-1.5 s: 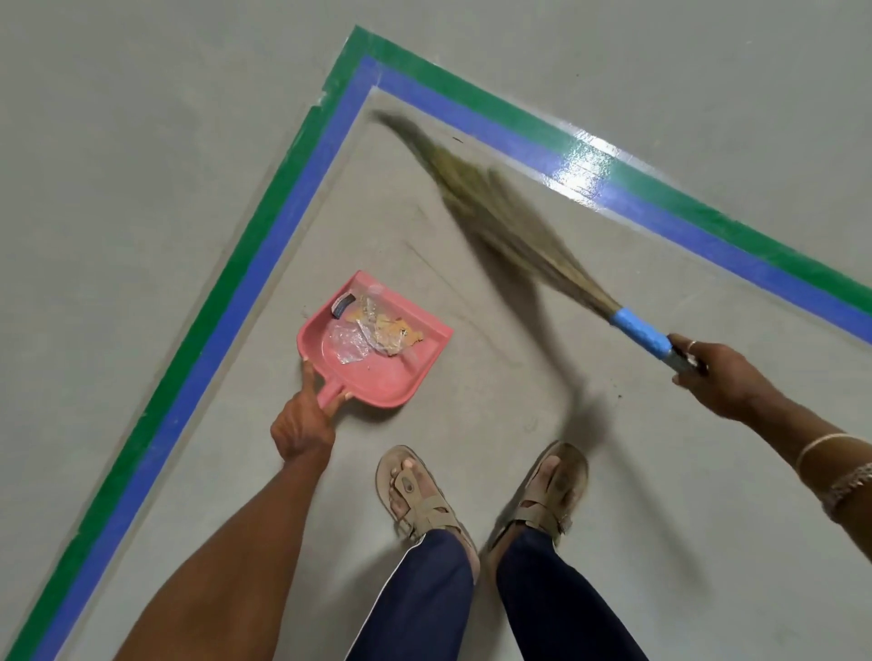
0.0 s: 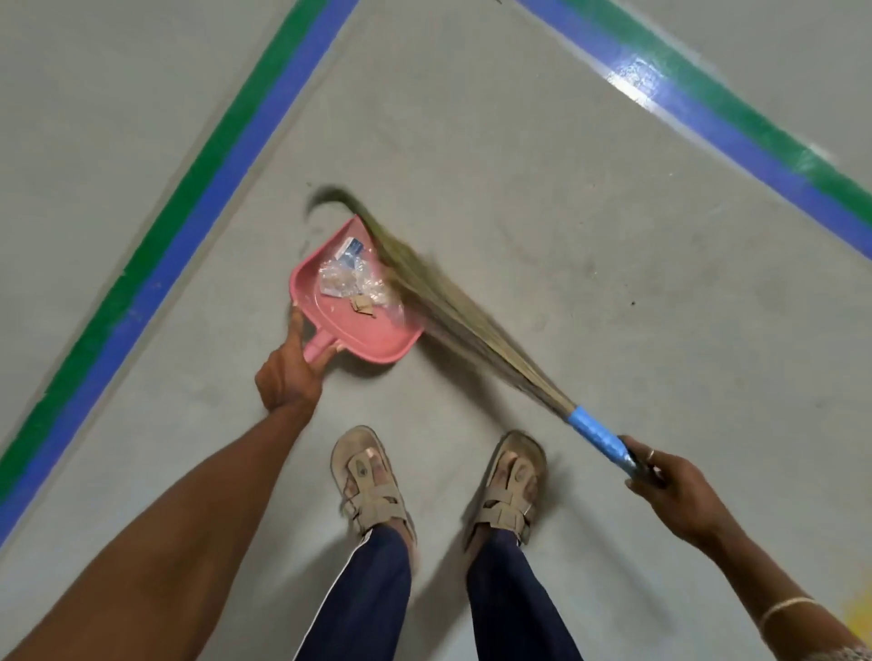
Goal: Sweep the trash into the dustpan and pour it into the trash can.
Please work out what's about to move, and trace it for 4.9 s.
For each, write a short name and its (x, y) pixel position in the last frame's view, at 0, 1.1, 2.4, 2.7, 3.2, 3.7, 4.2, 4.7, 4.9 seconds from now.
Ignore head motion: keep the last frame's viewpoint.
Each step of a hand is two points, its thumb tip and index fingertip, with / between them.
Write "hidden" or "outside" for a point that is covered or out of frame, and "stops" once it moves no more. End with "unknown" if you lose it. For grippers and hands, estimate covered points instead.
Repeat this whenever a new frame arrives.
grass broom with blue and metal handle: (582, 420) (504, 245) (463, 423) (445, 415) (427, 428) (434, 486) outside hidden hidden
pink plastic dustpan: (357, 297) (261, 299) (152, 529) (159, 592) (201, 505) (195, 499) outside hidden hidden
clump of clear plastic wrapper and cardboard scraps: (357, 281) (243, 307) (132, 546) (139, 610) (191, 512) (183, 521) outside hidden hidden
left hand: (338, 344)/(289, 307) (241, 352)/(189, 327) (131, 630)/(63, 616) outside (195, 567)/(146, 555) (202, 561)/(149, 553) outside unknown
right hand: (636, 488)/(623, 444) (558, 296)/(549, 264) (544, 499)/(506, 458) (507, 490)/(495, 474) (479, 474)/(459, 435) (506, 513)/(460, 490) outside unknown

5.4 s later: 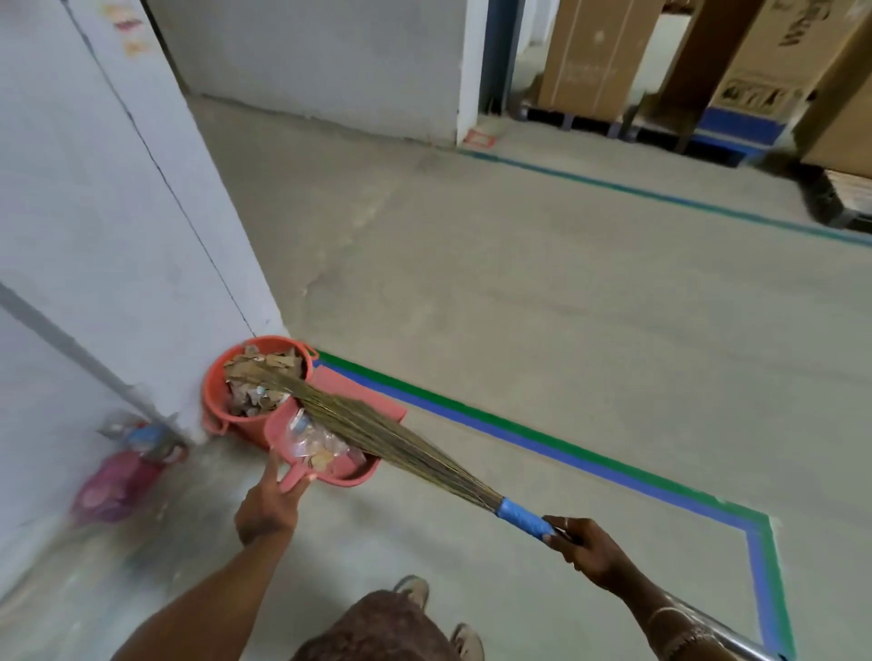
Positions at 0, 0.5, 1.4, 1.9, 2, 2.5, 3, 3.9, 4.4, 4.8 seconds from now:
grass broom with blue and metal handle: (510, 511) (451, 478) (341, 416) (324, 371) (326, 370) (304, 378) (298, 394) (272, 405) (284, 371) (294, 341)
pink plastic dustpan: (331, 433) (251, 430) (176, 376) (194, 345) (200, 344) (194, 345) (186, 343) (170, 332) (158, 324) (205, 302)
clump of clear plastic wrapper and cardboard scraps: (319, 444) (256, 438) (210, 402) (210, 384) (217, 386) hidden hidden (262, 371) stops
left hand: (312, 476)/(274, 454) (235, 480)/(191, 463) (156, 404)/(133, 393) (164, 355)/(157, 355) (171, 355)/(169, 360) (164, 352)/(161, 353) (161, 340)/(154, 338) (152, 331)/(150, 323) (143, 332)/(143, 332) (185, 304)/(177, 314)
right hand: (548, 537)/(543, 534) (488, 499)/(484, 487) (368, 437)/(369, 426) (347, 387)/(343, 379) (346, 383)/(346, 377) (318, 394)/(322, 387) (302, 413)/(315, 408) (279, 422)/(289, 415) (277, 410)/(293, 390) (283, 371)/(299, 361)

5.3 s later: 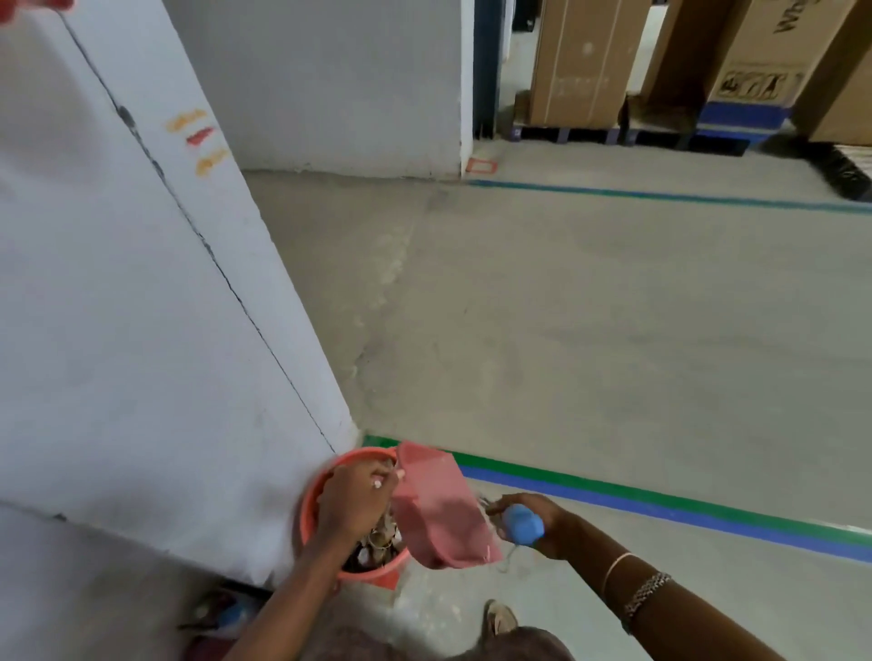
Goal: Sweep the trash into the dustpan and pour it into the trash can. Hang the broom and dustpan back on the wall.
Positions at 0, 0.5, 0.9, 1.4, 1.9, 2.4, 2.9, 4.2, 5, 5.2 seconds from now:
grass broom with blue and metal handle: (515, 525) (466, 542) (405, 562) outside outside outside outside outside hidden hidden
pink plastic dustpan: (441, 507) (412, 564) (367, 631) outside outside outside outside outside hidden hidden
left hand: (396, 468)/(395, 480) (381, 507)/(365, 537) (330, 577)/(322, 608) outside outside unknown
right hand: (496, 517)/(490, 519) (487, 553)/(457, 531) (398, 594)/(412, 578) outside outside outside unknown

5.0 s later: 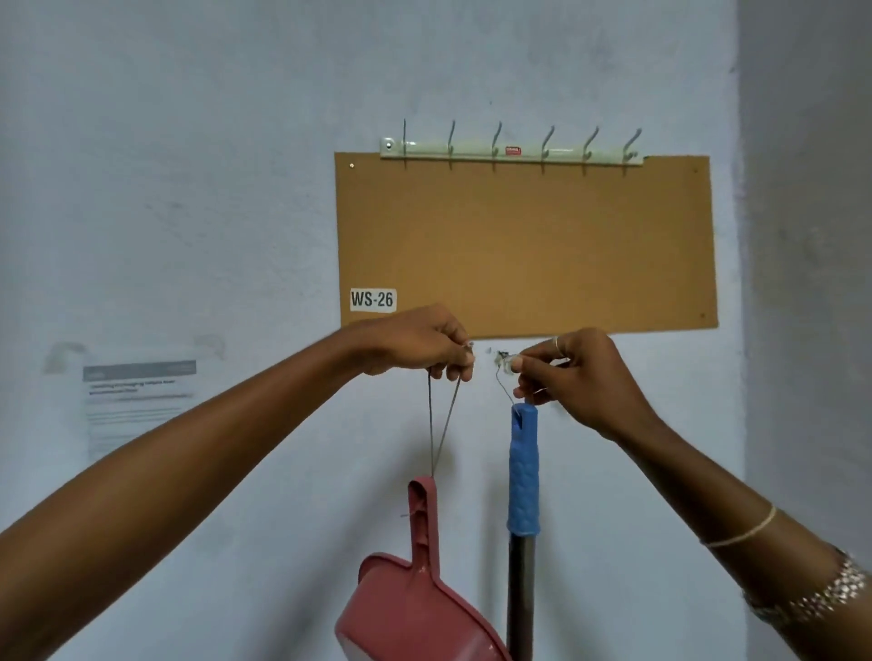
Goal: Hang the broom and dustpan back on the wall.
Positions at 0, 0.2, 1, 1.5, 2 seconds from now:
grass broom with blue and metal handle: (522, 586) (511, 470) (522, 268) (499, 277) (493, 287)
pink plastic dustpan: (420, 616) (430, 510) (481, 329) (445, 332) (452, 352)
left hand: (467, 356)/(465, 377) (470, 288)/(471, 300) (473, 113)/(464, 116) (456, 132)/(449, 131) (444, 153)/(438, 141)
right hand: (517, 359)/(519, 369) (507, 276)/(508, 281) (508, 119)/(513, 124) (502, 132)/(504, 136) (501, 155)/(502, 149)

